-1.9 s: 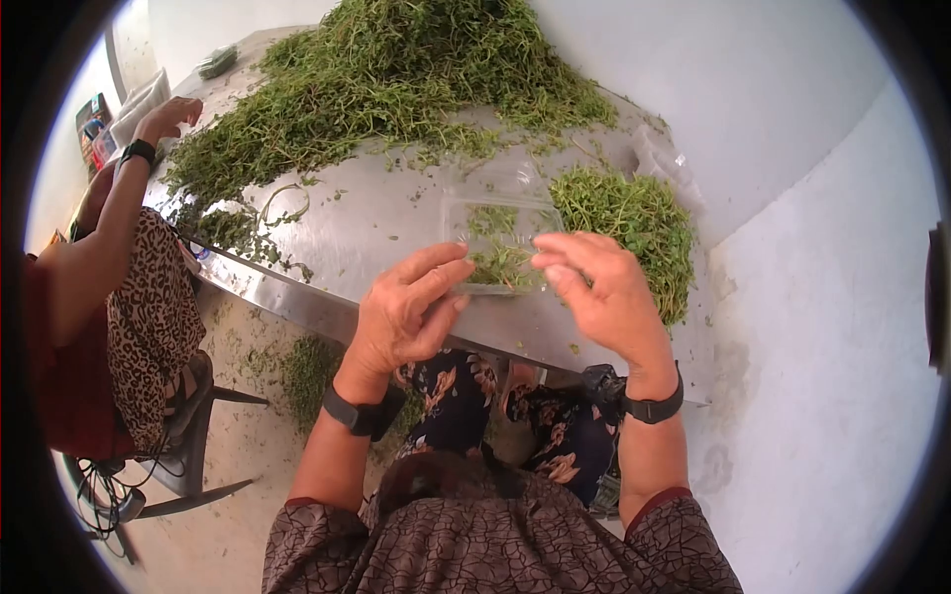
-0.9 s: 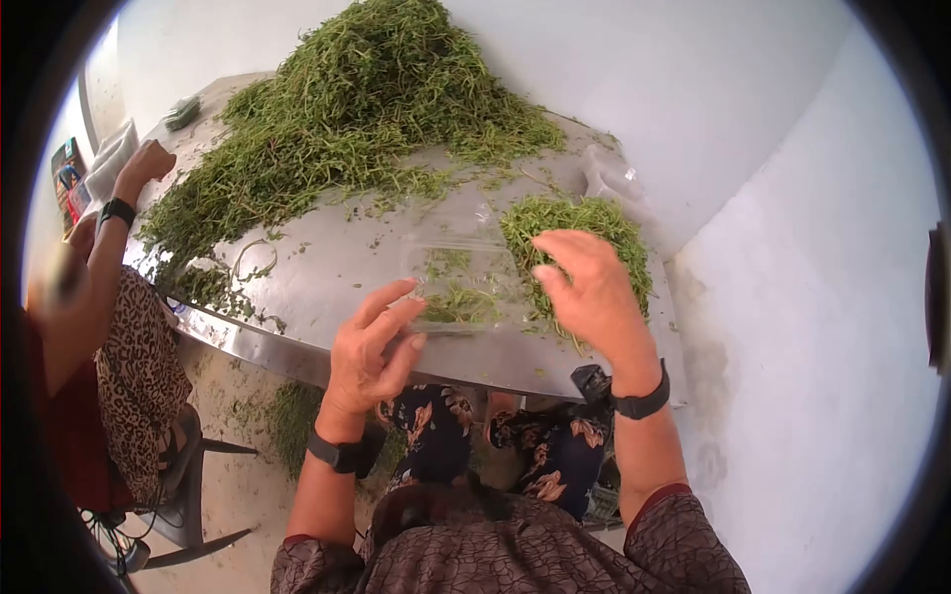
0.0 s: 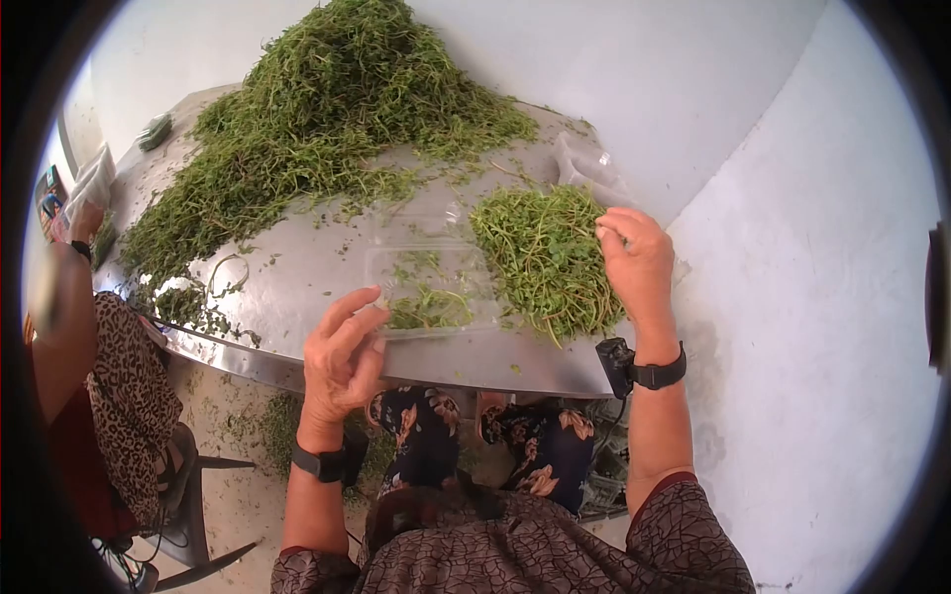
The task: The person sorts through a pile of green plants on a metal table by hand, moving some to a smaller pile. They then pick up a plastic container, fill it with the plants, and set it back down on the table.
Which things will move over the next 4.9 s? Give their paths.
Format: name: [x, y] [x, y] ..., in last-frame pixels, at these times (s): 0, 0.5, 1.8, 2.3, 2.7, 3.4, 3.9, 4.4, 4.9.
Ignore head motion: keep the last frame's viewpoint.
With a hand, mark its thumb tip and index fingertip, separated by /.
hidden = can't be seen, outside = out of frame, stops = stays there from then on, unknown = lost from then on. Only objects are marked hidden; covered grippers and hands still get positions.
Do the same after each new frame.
thin green plant sprig: [588, 226] [511, 231] hidden hidden hidden hidden hidden hidden hidden
long-stemmed leafy sprig: hidden hidden [588, 248] [609, 250] [597, 231] [454, 289] [452, 304] stops
left hand: [368, 342]/[381, 317] [366, 345]/[380, 316] [370, 342]/[381, 316] [366, 340]/[380, 314] [365, 342]/[379, 316] [368, 344]/[380, 317] [365, 342]/[378, 313] [356, 355]/[364, 313] [375, 404]/[400, 360]
right hand: [605, 231]/[601, 223] [543, 227]/[533, 215] [595, 253]/[604, 257] [623, 250]/[626, 255] [620, 227]/[619, 232] [507, 272]/[509, 268] [489, 336]/[488, 310] [481, 356]/[479, 332] [478, 366]/[478, 333]

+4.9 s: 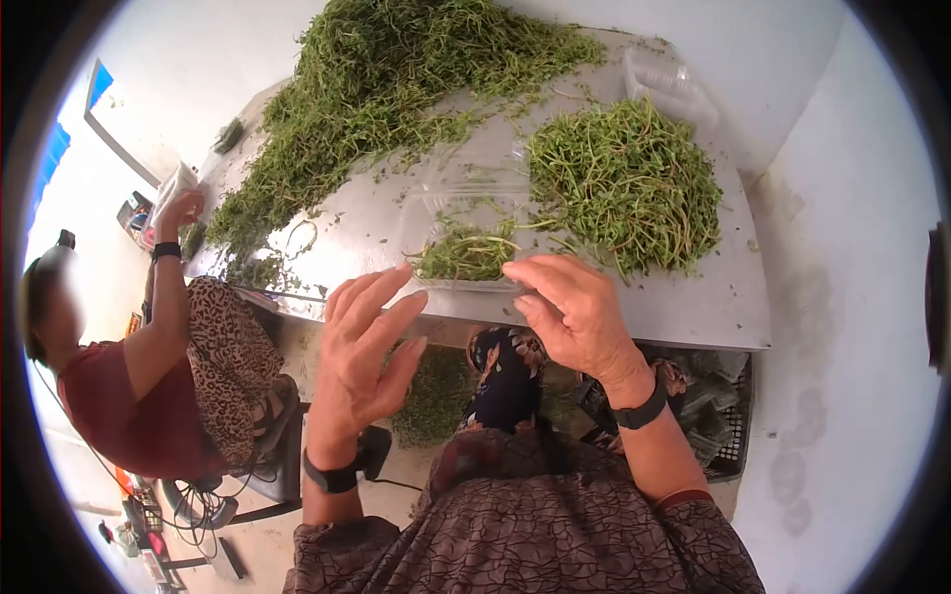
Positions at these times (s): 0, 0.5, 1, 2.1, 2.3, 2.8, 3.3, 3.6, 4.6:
left hand: [405, 343]/[420, 298] [353, 412]/[375, 360] [454, 293]/[479, 262] [505, 259]/[503, 235] [508, 251]/[501, 241] [523, 247]/[524, 225] [504, 256]/[510, 229] [481, 278]/[487, 256] [428, 261]/[454, 257]

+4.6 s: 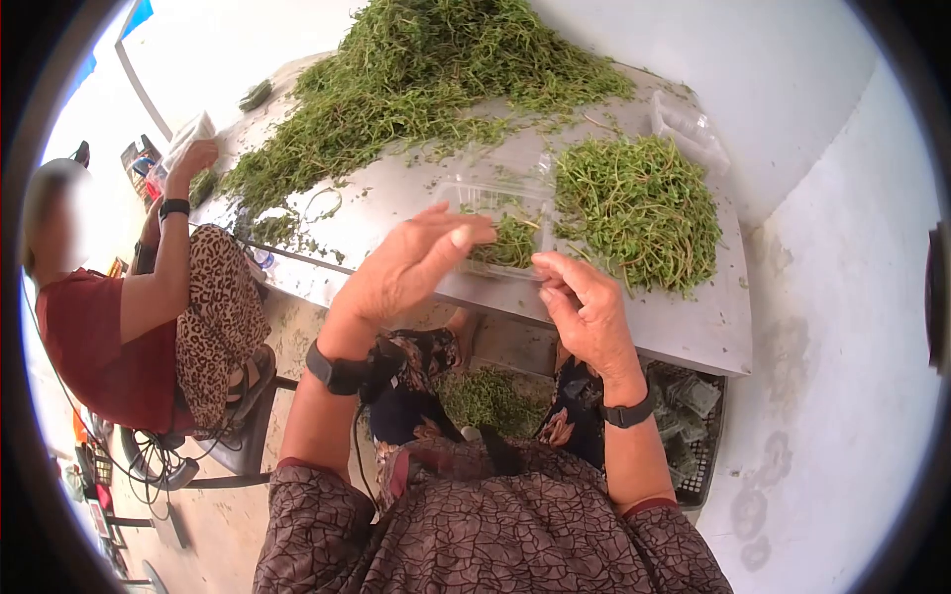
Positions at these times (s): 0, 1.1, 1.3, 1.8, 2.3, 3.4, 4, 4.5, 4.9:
left hand: [474, 238]/[487, 244] [507, 269]/[501, 263] [492, 252]/[492, 255] [508, 267]/[500, 267] [435, 235]/[453, 243] [486, 273]/[478, 271] [445, 273]/[469, 250] [451, 268]/[475, 234] [467, 263]/[494, 235]
right hand: [544, 292]/[538, 256] [547, 293]/[538, 256] [546, 294]/[537, 257] [546, 294]/[536, 258] [547, 293]/[537, 257] [545, 291]/[539, 257] [553, 288]/[551, 254] [551, 286]/[550, 271] [575, 294]/[573, 282]

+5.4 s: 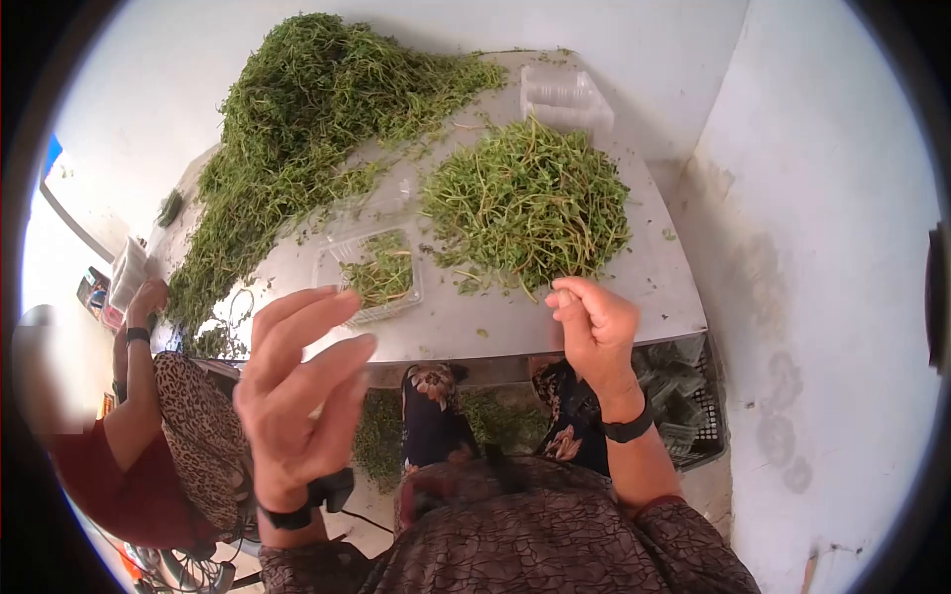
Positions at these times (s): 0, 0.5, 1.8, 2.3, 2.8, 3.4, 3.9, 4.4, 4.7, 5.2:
leafy green plant sprig: hidden hidden hidden hidden hidden hidden [497, 169] [493, 184] [462, 188] [355, 216]
left hand: [357, 382]/[364, 346] [455, 273]/[481, 231] [466, 275]/[468, 270] [455, 366]/[465, 341] [523, 268]/[538, 242] [409, 169]/[435, 141] [493, 174]/[486, 158] [480, 186]/[475, 184] [458, 168]/[460, 174] [335, 206]/[343, 207]

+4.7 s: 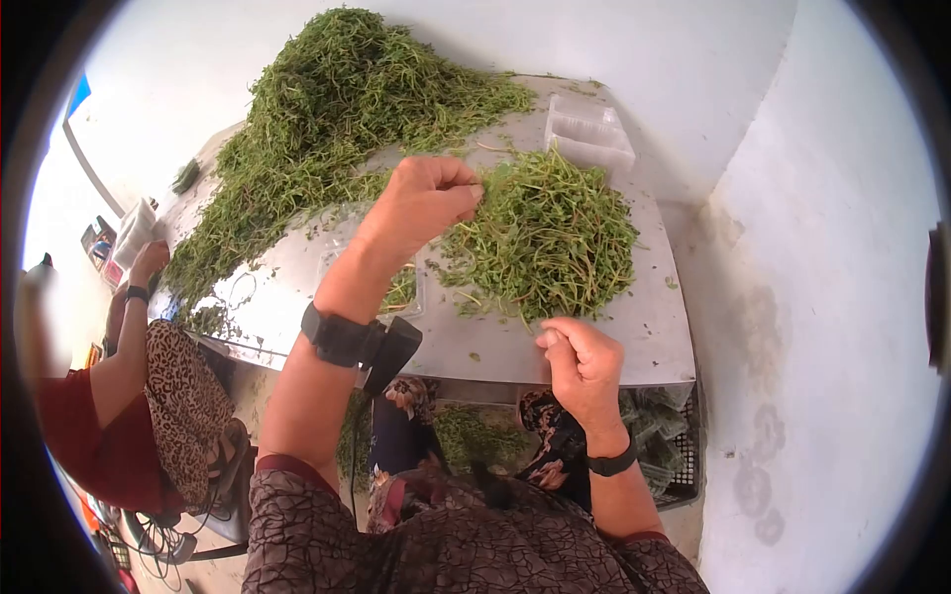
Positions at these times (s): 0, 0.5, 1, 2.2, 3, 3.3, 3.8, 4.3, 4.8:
leafy green plant sprig: [477, 212] [370, 225] [362, 276] hidden hidden hidden hidden hidden hidden
left hand: [476, 193]/[476, 198] [351, 213]/[359, 215] [332, 255]/[337, 241] [367, 286]/[365, 270] [302, 275]/[312, 255] [294, 290]/[304, 263] [298, 294]/[310, 272] stops
right hand: [550, 335]/[545, 327] [549, 332]/[546, 325] [552, 329]/[547, 322] [551, 333]/[547, 324] [551, 333]/[547, 324] [549, 326]/[546, 315] [454, 294]/[453, 267] [447, 281]/[448, 261] [462, 249]/[461, 248]

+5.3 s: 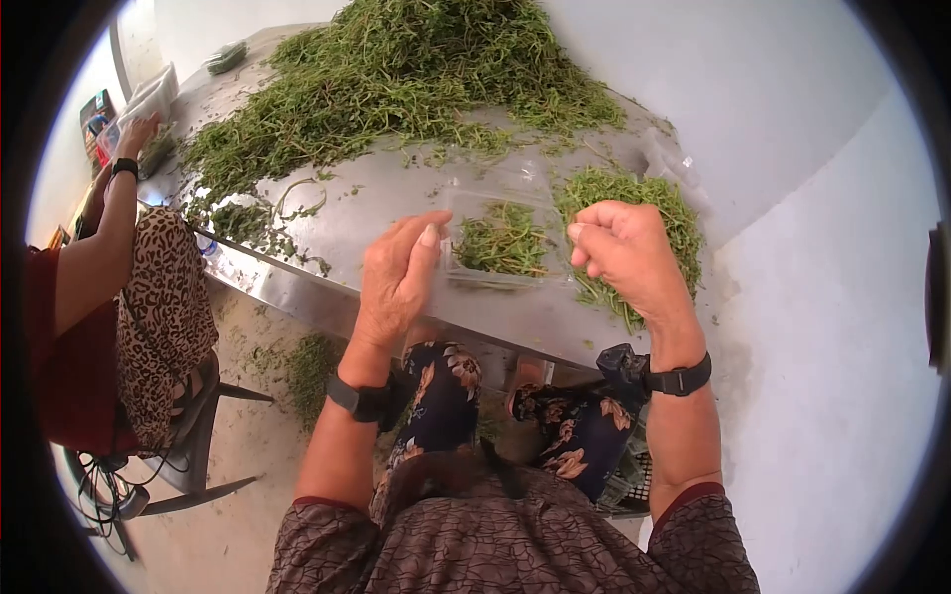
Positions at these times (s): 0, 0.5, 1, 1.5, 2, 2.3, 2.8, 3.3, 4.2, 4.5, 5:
small green plant sprig: [554, 233] [478, 235] hidden hidden hidden hidden hidden hidden hidden hidden hidden
leafy green plant sprig: hidden hidden hidden hidden hidden hidden hidden [660, 308] [595, 226] [521, 194] [519, 198]
right hand: [575, 225]/[567, 235] [488, 226]/[486, 238] [499, 242]/[489, 226] [475, 256]/[465, 239] [497, 261]/[483, 243] [496, 260]/[487, 243] [672, 297]/[668, 282] [670, 312]/[675, 317] [617, 242]/[616, 244] [553, 211]/[558, 214] [528, 197]/[527, 203]

